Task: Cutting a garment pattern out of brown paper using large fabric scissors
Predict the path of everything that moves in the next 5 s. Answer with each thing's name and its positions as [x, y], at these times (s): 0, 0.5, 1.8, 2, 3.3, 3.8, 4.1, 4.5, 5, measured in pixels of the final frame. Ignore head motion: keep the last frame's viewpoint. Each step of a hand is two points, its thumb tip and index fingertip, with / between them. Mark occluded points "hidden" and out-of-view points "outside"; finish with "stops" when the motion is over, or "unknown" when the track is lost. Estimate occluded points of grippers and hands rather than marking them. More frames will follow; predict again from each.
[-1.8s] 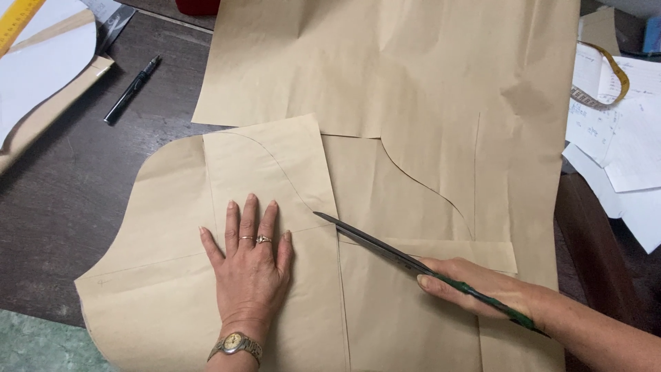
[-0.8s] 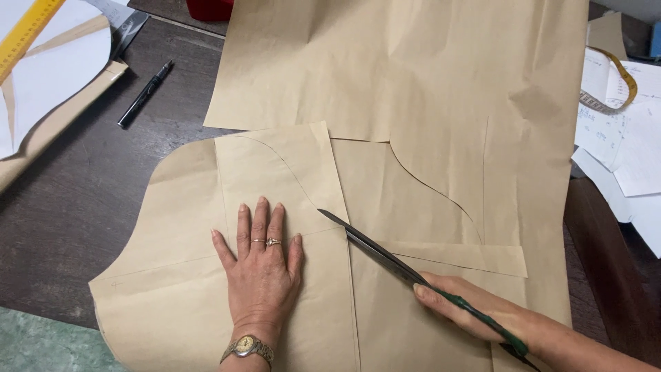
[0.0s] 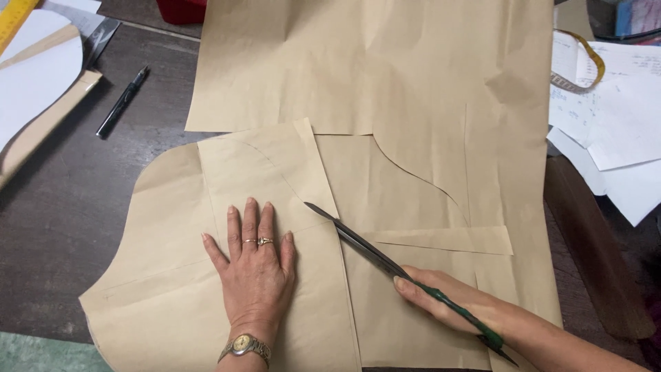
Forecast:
large green-handled fabric scissors: [399, 273] [394, 271] [377, 273] [375, 272] [364, 272] [368, 278] [363, 271] [363, 276] [366, 277]
left hand: [289, 238]/[268, 206] [289, 237]/[267, 205] [286, 239]/[265, 207] [286, 239]/[265, 207] [285, 239]/[261, 208] [281, 238]/[262, 206] [273, 246]/[260, 209] [257, 255]/[264, 214] [256, 252]/[265, 210]
right hand: [396, 282]/[416, 299] [389, 279]/[411, 298] [371, 283]/[394, 304] [369, 283]/[390, 303] [357, 283]/[355, 299] [358, 278]/[378, 306] [357, 283]/[352, 299] [357, 286]/[360, 305] [359, 287]/[360, 311]

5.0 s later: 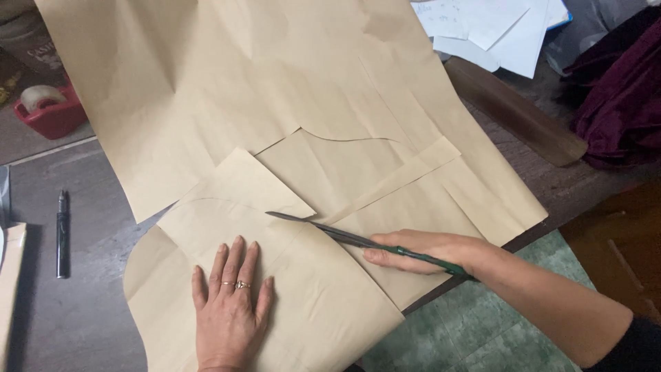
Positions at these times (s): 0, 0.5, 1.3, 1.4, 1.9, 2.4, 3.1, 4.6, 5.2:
large green-handled fabric scissors: [366, 243] [365, 242] [370, 237] [370, 237] [368, 240] [367, 244] [357, 250] [340, 242] [331, 237]
right hand: [365, 254]/[377, 271] [365, 253]/[371, 271] [368, 251]/[393, 254] [367, 252]/[394, 253] [366, 255]/[391, 259] [364, 259]/[389, 263] [351, 261]/[377, 271] [335, 256]/[365, 261] [325, 251]/[357, 257]

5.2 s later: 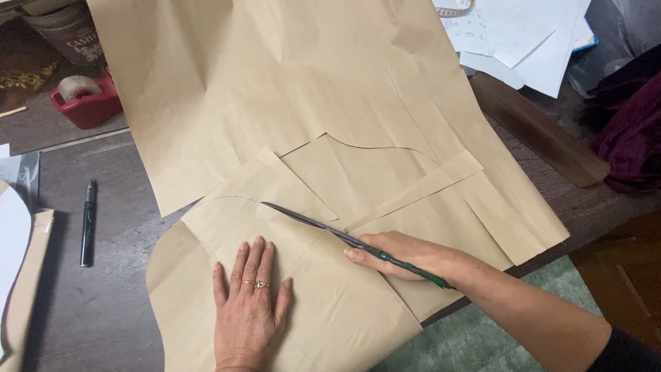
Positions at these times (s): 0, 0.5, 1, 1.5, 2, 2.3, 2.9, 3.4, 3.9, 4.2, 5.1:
large green-handled fabric scissors: [353, 242] [355, 242] [346, 237] [346, 234] [342, 229] [341, 227] [340, 222] [337, 217] [337, 213] [331, 209] [323, 199]
left hand: [288, 283]/[268, 244] [268, 278]/[241, 230] [268, 271]/[240, 226] stops
right hand: [347, 255]/[378, 263] [348, 255]/[379, 259] [337, 246]/[369, 253] [338, 245]/[370, 248] [334, 240]/[364, 245] [335, 238]/[367, 244] [333, 233]/[363, 239] [330, 228]/[362, 233] [333, 224]/[363, 227] [327, 220]/[357, 224] [320, 211]/[352, 211]

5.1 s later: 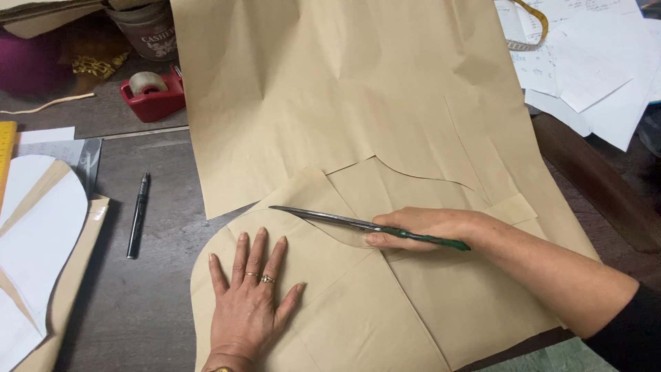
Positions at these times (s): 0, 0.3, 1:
large green-handled fabric scissors: [371, 226] [372, 221] [363, 209]
right hand: [367, 240]/[398, 244] [368, 233]/[400, 238] [362, 224]/[392, 225]

